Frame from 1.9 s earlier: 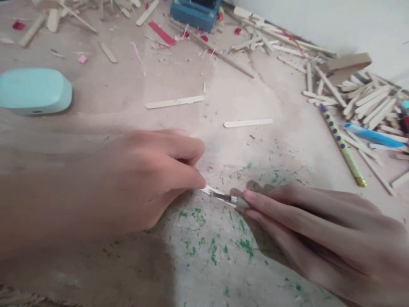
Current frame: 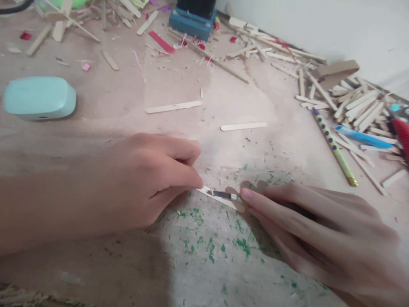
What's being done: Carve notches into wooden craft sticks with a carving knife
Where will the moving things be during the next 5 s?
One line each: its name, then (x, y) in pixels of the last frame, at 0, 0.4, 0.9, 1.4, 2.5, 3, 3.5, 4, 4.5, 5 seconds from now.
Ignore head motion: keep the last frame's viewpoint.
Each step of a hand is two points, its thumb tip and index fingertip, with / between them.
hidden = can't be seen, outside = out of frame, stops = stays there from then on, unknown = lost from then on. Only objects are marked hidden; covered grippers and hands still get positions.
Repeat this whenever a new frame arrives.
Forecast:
carving knife with olive handle: (256, 202) (256, 202) (250, 201) hidden (262, 203) (257, 207) (269, 205) (314, 198) (276, 152) (388, 130)
wooden craft stick with slot: (217, 198) (218, 198) (216, 197) (216, 198) (221, 198) (218, 198) (216, 199) (223, 180) (232, 122) (213, 101)
left hand: (188, 166)/(176, 204) (190, 169)/(179, 205) (187, 164)/(174, 204) (190, 165)/(174, 204) (195, 166)/(182, 201) (186, 229)/(191, 246) (198, 205)/(224, 193) (181, 177)/(188, 190) (218, 121)/(205, 134) (213, 93)/(198, 113)

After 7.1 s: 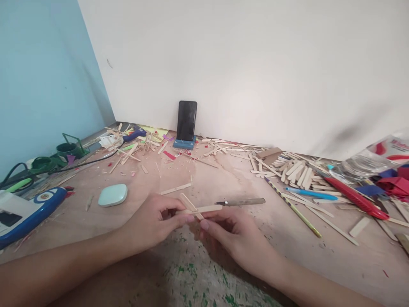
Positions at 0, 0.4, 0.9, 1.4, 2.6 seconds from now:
wooden craft stick with slot: (201, 210) (199, 202) (201, 213) (203, 221) (178, 198)
plain wooden craft stick: (192, 208) (193, 207) (193, 212) (192, 215) (192, 248)
left hand: (194, 215)/(195, 228) (187, 202)/(180, 224) (191, 216)/(194, 229) (187, 213)/(181, 229) (173, 195)/(184, 198)
right hand: (189, 219)/(197, 237) (188, 222)/(195, 239) (189, 230)/(201, 248) (191, 231)/(207, 249) (219, 211)/(192, 210)

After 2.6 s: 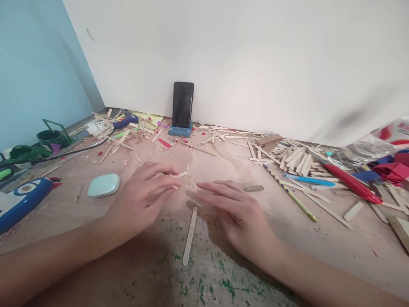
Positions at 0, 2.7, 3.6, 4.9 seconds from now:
carving knife with olive handle: (249, 188) (232, 207) (227, 214) (229, 227)
wooden craft stick with slot: (174, 187) (166, 177) stops
plain wooden craft stick: (190, 236) (196, 213) (197, 214) (194, 211)
left hand: (169, 184)/(181, 187) (193, 283)/(202, 223) (195, 284)/(199, 223) (198, 282)/(200, 217)
right hand: (217, 199)/(190, 198) (200, 205)/(196, 208) (199, 209)/(195, 213) (201, 211)/(196, 214)

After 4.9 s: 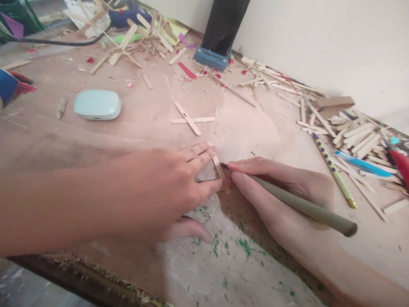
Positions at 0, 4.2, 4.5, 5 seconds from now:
carving knife with olive handle: (291, 200) (293, 186) (290, 189) (286, 193)
plain wooden craft stick: (219, 168) (211, 164) (210, 170) (210, 171)
left hand: (208, 234)/(220, 176) (205, 173)/(224, 158) (208, 174)/(214, 156) (194, 170)/(182, 185)

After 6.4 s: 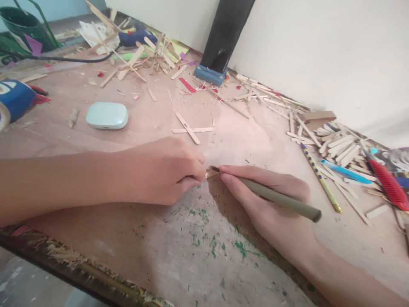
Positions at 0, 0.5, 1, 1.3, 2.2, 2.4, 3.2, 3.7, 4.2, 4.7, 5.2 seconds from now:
carving knife with olive handle: (270, 194) (269, 198) (264, 205) (264, 207) (272, 202) (269, 203) (263, 211) (281, 189) (285, 185) (272, 185) (268, 185)
left hand: (193, 173)/(185, 191) (196, 172)/(191, 188) (174, 209)/(178, 205) (188, 213)/(200, 188) (190, 210)/(202, 188) (188, 209)/(202, 188) (182, 201)/(201, 192) (172, 197)/(199, 196) (192, 163)/(196, 179) (198, 163)/(201, 177) (197, 165)/(201, 178)
right hand: (223, 175)/(216, 175) (222, 177)/(215, 176) (223, 178)/(215, 182) (220, 180)/(213, 178) (223, 178)/(215, 174) (220, 180)/(213, 174) (219, 183)/(213, 183) (231, 167)/(223, 168) (238, 177)/(232, 171) (223, 179)/(219, 174) (220, 180)/(217, 174)

